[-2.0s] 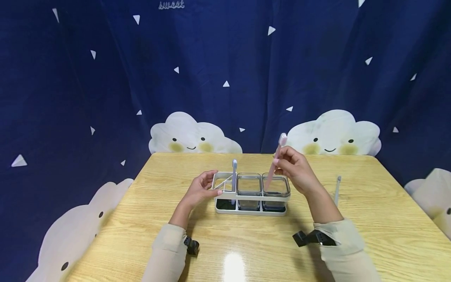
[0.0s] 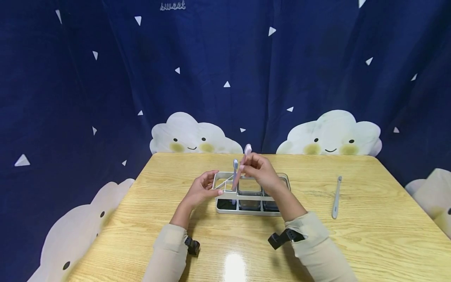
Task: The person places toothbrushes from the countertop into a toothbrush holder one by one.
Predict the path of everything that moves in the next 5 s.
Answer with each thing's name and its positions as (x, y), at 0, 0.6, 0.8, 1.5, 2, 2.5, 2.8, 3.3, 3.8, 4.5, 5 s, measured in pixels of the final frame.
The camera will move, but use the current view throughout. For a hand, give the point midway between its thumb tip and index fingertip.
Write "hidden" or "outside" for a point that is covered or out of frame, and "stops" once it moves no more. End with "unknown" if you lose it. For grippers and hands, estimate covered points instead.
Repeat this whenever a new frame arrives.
pink toothbrush: (241, 168) (238, 174) (236, 177) (234, 184) stops
right hand: (243, 167) (239, 171) (238, 174) (236, 182) (237, 183) (246, 180) (254, 181) (264, 181) (279, 178) (298, 177) (307, 178)

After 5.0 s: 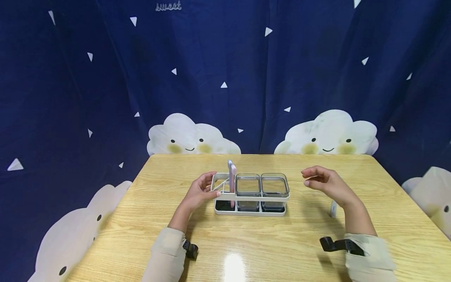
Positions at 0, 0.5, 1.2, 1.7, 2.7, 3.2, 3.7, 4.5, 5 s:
gray toothbrush: (333, 206) (333, 206) (333, 206) (333, 206) (333, 206) (333, 206) (332, 191) stops
right hand: (305, 178) (317, 179) (332, 180) (340, 181) (344, 184) (337, 188) (334, 188) stops

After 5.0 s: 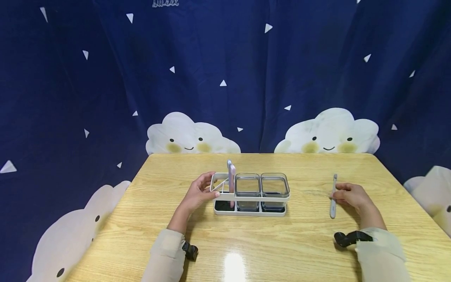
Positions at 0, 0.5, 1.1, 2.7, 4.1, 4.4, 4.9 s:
gray toothbrush: (333, 196) (333, 195) (334, 196) hidden (328, 190) (326, 188) (323, 183)

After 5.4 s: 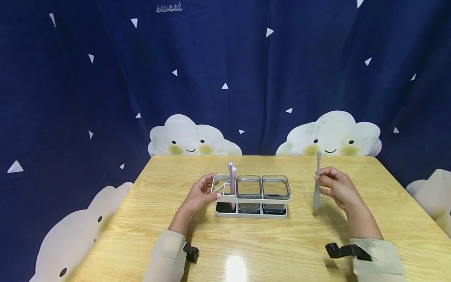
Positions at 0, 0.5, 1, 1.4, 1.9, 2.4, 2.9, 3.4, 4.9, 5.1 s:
gray toothbrush: (317, 181) (312, 175) (307, 170) (299, 164) (289, 164) (277, 163) (267, 161) (260, 160) (237, 176) (236, 182)
right hand: (318, 175) (313, 172) (309, 167) (301, 162) (290, 161) (279, 160) (270, 159) (264, 156) (239, 175) (238, 179)

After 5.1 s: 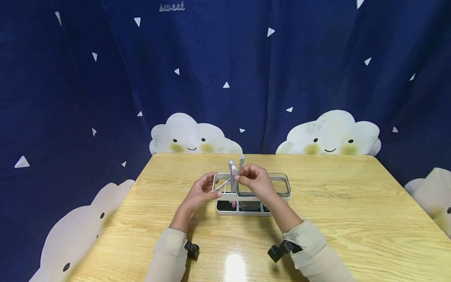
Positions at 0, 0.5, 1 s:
gray toothbrush: (237, 179) (235, 186) (235, 189)
right hand: (239, 177) (237, 185) (238, 187)

